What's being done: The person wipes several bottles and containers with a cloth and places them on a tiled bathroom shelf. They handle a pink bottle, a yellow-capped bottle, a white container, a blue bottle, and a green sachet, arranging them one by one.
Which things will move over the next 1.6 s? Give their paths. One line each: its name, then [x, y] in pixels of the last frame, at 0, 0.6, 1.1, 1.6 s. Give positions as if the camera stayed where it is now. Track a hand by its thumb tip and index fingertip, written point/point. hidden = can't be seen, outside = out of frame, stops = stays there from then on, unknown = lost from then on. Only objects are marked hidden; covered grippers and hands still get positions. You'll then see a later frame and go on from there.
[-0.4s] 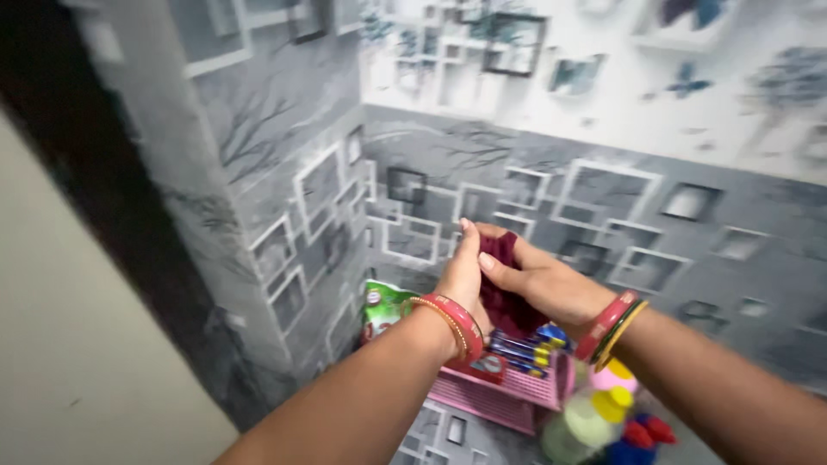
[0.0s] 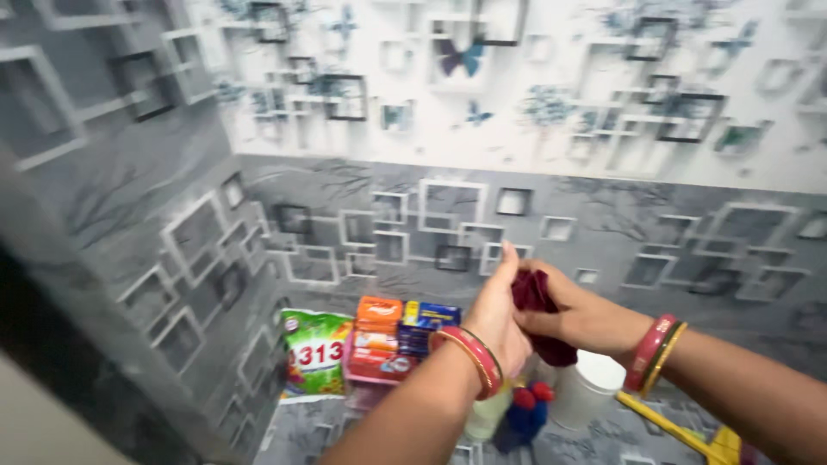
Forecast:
maroon cloth: [543, 316] [719, 427] outside outside
left hand: [506, 246]/[558, 271] [701, 395]/[694, 410] outside outside
right hand: [523, 319]/[510, 271] [708, 425]/[668, 383] outside outside

